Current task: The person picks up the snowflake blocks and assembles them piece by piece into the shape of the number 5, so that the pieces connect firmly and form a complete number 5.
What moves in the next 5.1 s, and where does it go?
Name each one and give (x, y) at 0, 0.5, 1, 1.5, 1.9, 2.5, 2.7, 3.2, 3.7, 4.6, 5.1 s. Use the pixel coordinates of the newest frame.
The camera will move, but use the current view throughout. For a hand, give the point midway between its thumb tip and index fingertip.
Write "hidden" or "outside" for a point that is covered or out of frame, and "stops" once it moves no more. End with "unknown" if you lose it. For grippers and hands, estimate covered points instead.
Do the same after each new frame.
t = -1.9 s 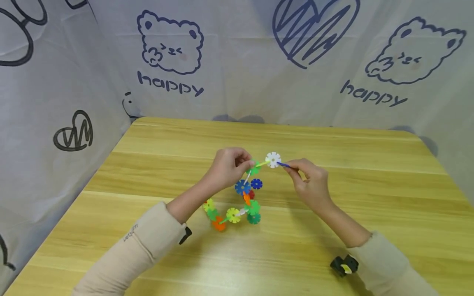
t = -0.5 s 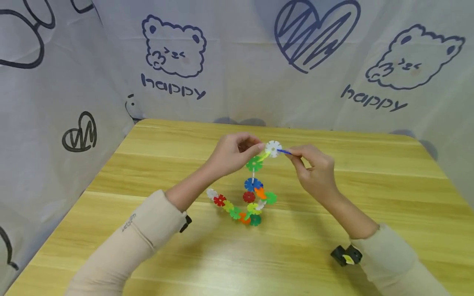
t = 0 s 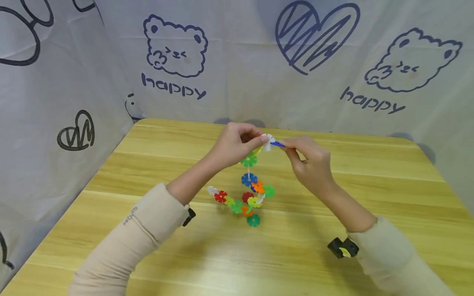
multicolored snowflake block chain: (249, 180) (245, 167) (235, 161) (234, 159) (234, 159) (237, 159) (236, 160) (236, 162) (235, 162) (237, 163) (241, 162)
blue snowflake block: (278, 145) (264, 128) (249, 119) (246, 117) (247, 116) (250, 118) (250, 119) (252, 121) (251, 121) (254, 123) (257, 122)
teal green snowflake block: (253, 220) (253, 220) (253, 220) (253, 220) (254, 218) (255, 218) (255, 219) (260, 213) (269, 202) (282, 172) (286, 152)
left hand: (263, 142) (249, 129) (234, 121) (232, 120) (232, 119) (234, 120) (235, 121) (235, 123) (235, 123) (237, 124) (242, 124)
right hand: (277, 145) (278, 140) (266, 184) (250, 212) (251, 215) (252, 215) (253, 215) (257, 209) (267, 198) (282, 170) (285, 151)

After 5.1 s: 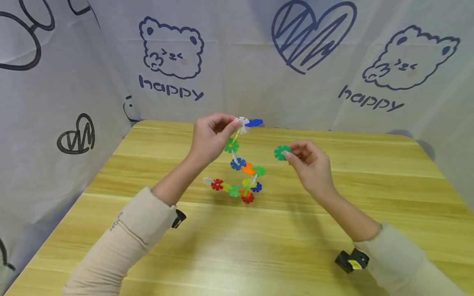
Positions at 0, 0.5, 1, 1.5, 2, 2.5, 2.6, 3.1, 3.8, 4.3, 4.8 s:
multicolored snowflake block chain: (238, 164) (241, 167) (245, 169) (246, 171) (245, 172) (244, 174) (246, 174) (241, 171) (229, 165) stops
blue snowflake block: (254, 123) (259, 126) (263, 129) (267, 132) (267, 134) (267, 135) (268, 134) (262, 132) (246, 125) (241, 125) (242, 128)
teal green snowflake block: (282, 153) (283, 134) (283, 128) (283, 129) (282, 130) (281, 132) (281, 131) (277, 130) (259, 123) (254, 122) (256, 125)
left hand: (238, 125) (242, 128) (247, 131) (250, 133) (252, 133) (252, 134) (252, 134) (247, 132) (231, 127) stops
right hand: (282, 152) (282, 135) (282, 129) (282, 130) (283, 131) (281, 133) (281, 132) (279, 131) (269, 153) (257, 173) (254, 183)

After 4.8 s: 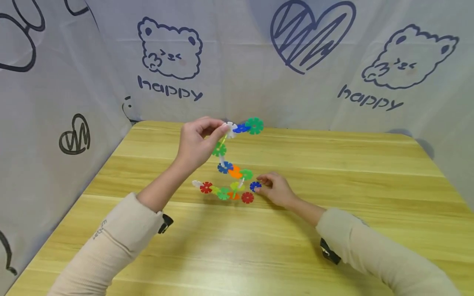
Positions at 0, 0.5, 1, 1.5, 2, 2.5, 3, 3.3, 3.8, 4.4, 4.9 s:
multicolored snowflake block chain: (225, 168) (226, 168) (229, 169) (228, 170) (227, 170) (229, 171) (231, 173) (235, 176) (239, 179) (242, 181) (243, 182)
blue snowflake block: (241, 129) (243, 129) (246, 130) (245, 131) (245, 131) (248, 132) (249, 133) (252, 134) (253, 134) (256, 135) (258, 136)
teal green snowflake block: (255, 126) (257, 127) (259, 127) (258, 128) (258, 129) (261, 130) (262, 131) (264, 131) (267, 130) (268, 130) (272, 131)
dark blue snowflake block: (256, 187) (255, 187) (262, 186) (269, 186) (275, 173) (283, 161) (287, 151) (288, 143) (287, 140) stops
left hand: (227, 129) (229, 130) (232, 131) (231, 132) (230, 132) (233, 133) (234, 134) (236, 136) (239, 136) (240, 138) (244, 137)
right hand: (254, 183) (253, 184) (259, 182) (267, 181) (273, 171) (281, 160) (284, 151) (286, 146) (284, 143) stops

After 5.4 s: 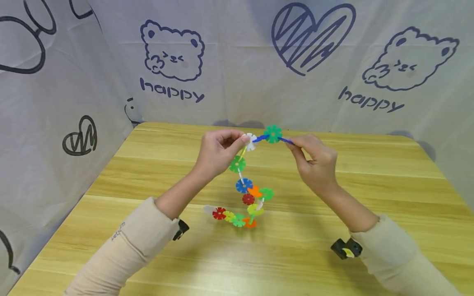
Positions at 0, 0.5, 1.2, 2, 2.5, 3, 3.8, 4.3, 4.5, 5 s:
multicolored snowflake block chain: (244, 186) (245, 187) (251, 187) (247, 180) (232, 176) (221, 173) stops
blue snowflake block: (261, 139) (261, 141) (264, 141) (258, 134) (241, 130) (228, 128) stops
teal green snowflake block: (273, 134) (274, 135) (276, 135) (271, 127) (254, 122) (240, 120) stops
dark blue snowflake block: (287, 141) (288, 143) (290, 139) (285, 132) (267, 127) (253, 124) stops
left hand: (246, 141) (247, 143) (248, 145) (244, 136) (228, 133) (216, 130) stops
right hand: (282, 143) (282, 143) (284, 140) (283, 137) (271, 153) (258, 170) (247, 191) (248, 195) (247, 195) (253, 197)

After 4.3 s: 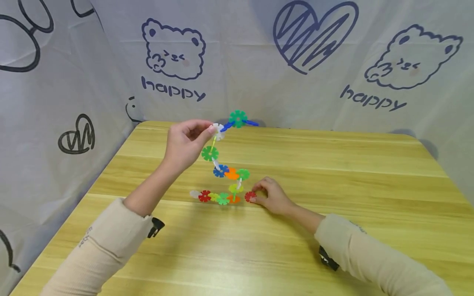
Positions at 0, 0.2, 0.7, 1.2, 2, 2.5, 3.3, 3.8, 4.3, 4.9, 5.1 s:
multicolored snowflake block chain: (221, 171) (221, 171) (222, 173) (223, 173) (228, 173) (232, 172) (237, 175) (242, 175) (245, 177) stops
blue snowflake block: (227, 127) (227, 127) (228, 128) (230, 128) (235, 128) (239, 128) (245, 130) (251, 131) (254, 132) stops
teal green snowflake block: (238, 119) (238, 120) (239, 121) (240, 121) (246, 120) (250, 121) (257, 122) (263, 123) (266, 124) stops
dark blue snowflake block: (251, 123) (252, 124) (253, 125) (253, 124) (259, 124) (264, 125) (271, 127) (277, 128) (280, 129) stops
red snowflake block: (251, 197) (251, 197) (257, 198) (267, 197) (277, 181) (288, 164) (294, 139) (296, 132) stops
left hand: (215, 130) (215, 131) (216, 131) (217, 131) (222, 132) (226, 132) (232, 133) (237, 134) (240, 136) stops
right hand: (249, 193) (248, 194) (254, 195) (265, 192) (276, 179) (286, 164) (292, 139) (293, 131) stops

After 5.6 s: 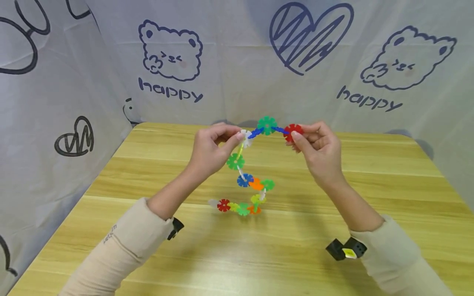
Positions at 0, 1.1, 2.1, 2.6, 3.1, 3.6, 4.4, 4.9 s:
multicolored snowflake block chain: (245, 180) (236, 172) (256, 156) (254, 155) (259, 147) (256, 155) (261, 176) (259, 185)
blue snowflake block: (256, 133) (256, 133) (284, 121) (283, 120) (299, 121) (300, 146) (297, 193) (290, 208)
teal green snowflake block: (267, 126) (270, 130) (297, 122) (296, 123) (310, 125) (308, 153) (297, 202) (290, 217)
dark blue snowflake block: (281, 130) (280, 139) (303, 133) (303, 133) (314, 136) (310, 164) (292, 210) (283, 223)
red snowflake block: (293, 133) (289, 147) (308, 144) (307, 144) (316, 147) (311, 174) (286, 217) (276, 229)
left hand: (241, 136) (244, 130) (229, 183) (248, 195) (229, 182) (215, 172) (219, 171) (222, 170)
right hand: (292, 134) (288, 146) (306, 144) (305, 143) (311, 148) (308, 172) (284, 218) (275, 230)

